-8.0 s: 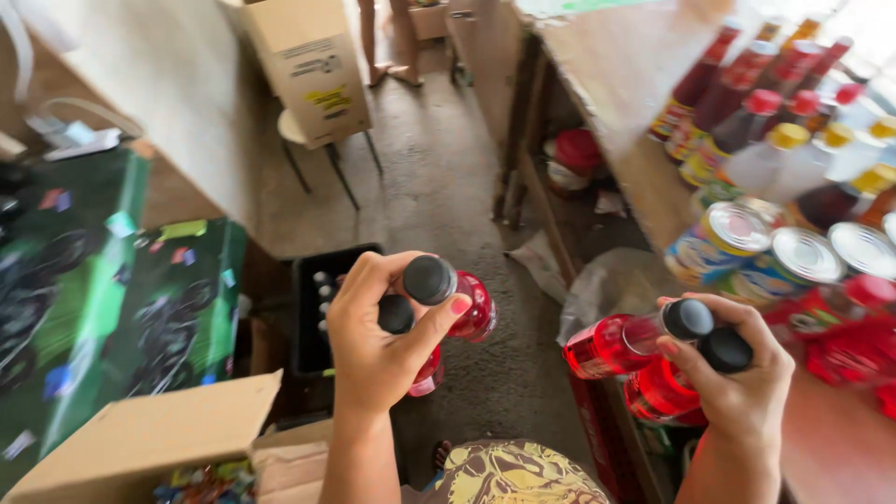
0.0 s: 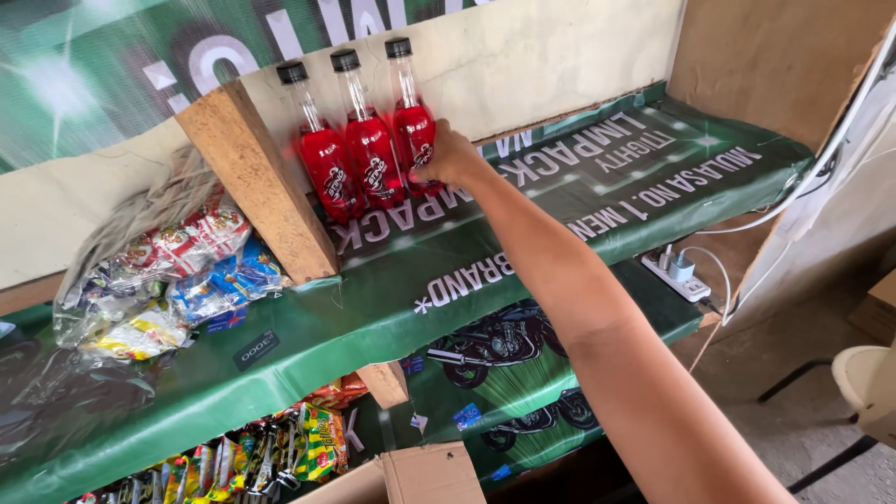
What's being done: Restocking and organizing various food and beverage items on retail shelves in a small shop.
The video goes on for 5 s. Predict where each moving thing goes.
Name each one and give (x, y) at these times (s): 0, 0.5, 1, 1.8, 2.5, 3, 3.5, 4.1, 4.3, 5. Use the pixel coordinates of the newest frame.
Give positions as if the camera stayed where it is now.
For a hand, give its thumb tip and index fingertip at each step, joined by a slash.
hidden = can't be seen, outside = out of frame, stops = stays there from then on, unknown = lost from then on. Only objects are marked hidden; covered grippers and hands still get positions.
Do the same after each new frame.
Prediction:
red soda bottle with black cap: (414, 133) (416, 130) (416, 130) (428, 111) (426, 104) (429, 108) (426, 108) (427, 112) (438, 114) hidden
red soda bottle with black cap: hidden hidden (444, 268) (466, 108) (468, 95) (469, 98) (468, 99) (472, 102) (472, 102) hidden
right hand: (407, 176)/(434, 130) (423, 475)/(360, 433) (474, 257)/(458, 208) (458, 150)/(477, 114) (469, 153)/(480, 113) (469, 154)/(490, 116) (478, 153)/(488, 119) (492, 153)/(509, 107) (525, 200)/(528, 150) outside

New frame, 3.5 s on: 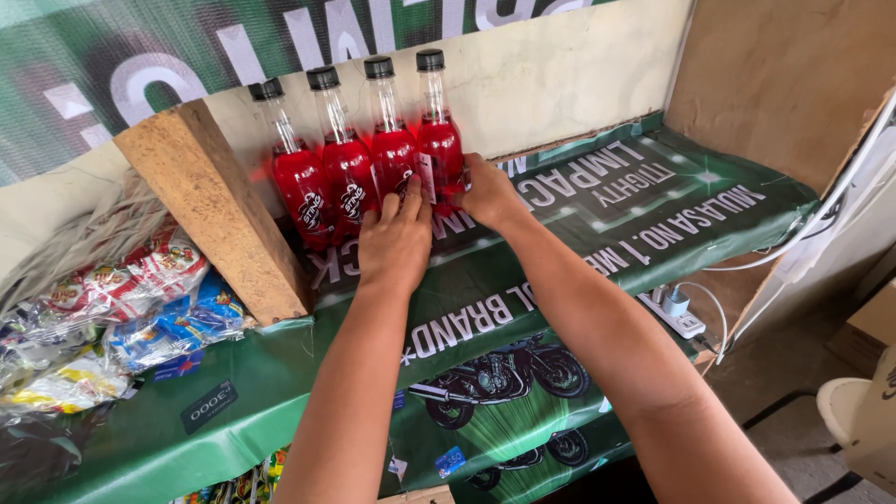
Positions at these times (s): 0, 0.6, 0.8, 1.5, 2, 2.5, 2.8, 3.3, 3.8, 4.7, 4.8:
left hand: (415, 231)/(423, 197) (417, 233)/(422, 205) (433, 228)/(438, 199) (729, 458)/(758, 433) unknown
right hand: (452, 197)/(462, 160) (468, 199)/(485, 150) (507, 265)/(510, 207) outside unknown

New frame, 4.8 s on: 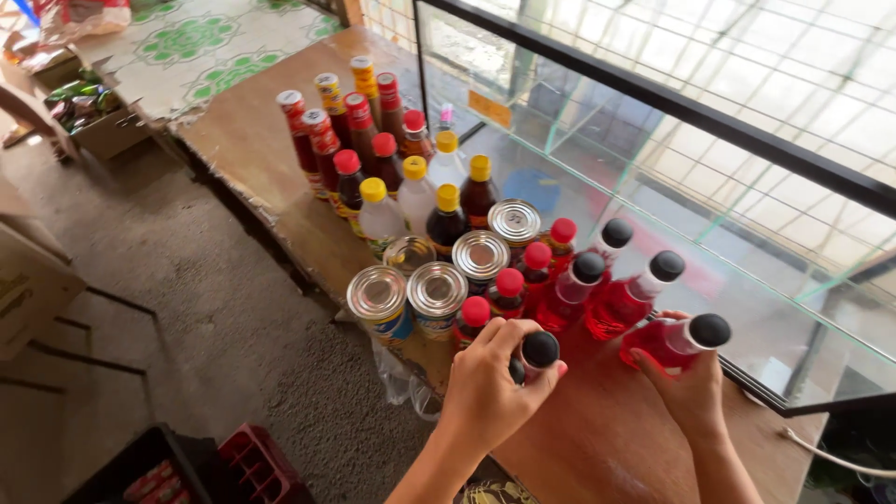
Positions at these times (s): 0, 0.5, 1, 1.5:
red soda bottle with black cap: (533, 356) (328, 392) outside outside
red soda bottle with black cap: (512, 374) (243, 448) outside outside
red soda bottle with black cap: (662, 342) (698, 335) (388, 373) outside
left hand: (558, 363)/(538, 332) (285, 415)/(256, 395) outside outside
right hand: (635, 355)/(670, 316) (684, 376)/(715, 341) (372, 393)/(401, 330) outside

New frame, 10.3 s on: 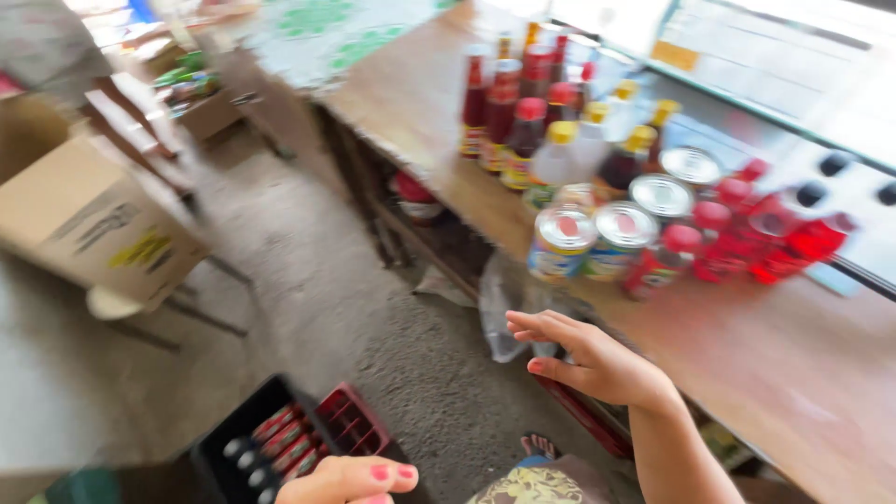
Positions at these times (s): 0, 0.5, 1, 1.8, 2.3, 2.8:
red soda bottle with black cap: (809, 244) (809, 244) (809, 244) (847, 273) (742, 281) (633, 290)
pair of red soda bottles with black caps: (749, 235) (749, 235) (778, 227) (822, 267) (683, 352) outside
right hand: (532, 370)/(510, 313) outside (884, 215)/outside (795, 288)/(828, 260) unknown

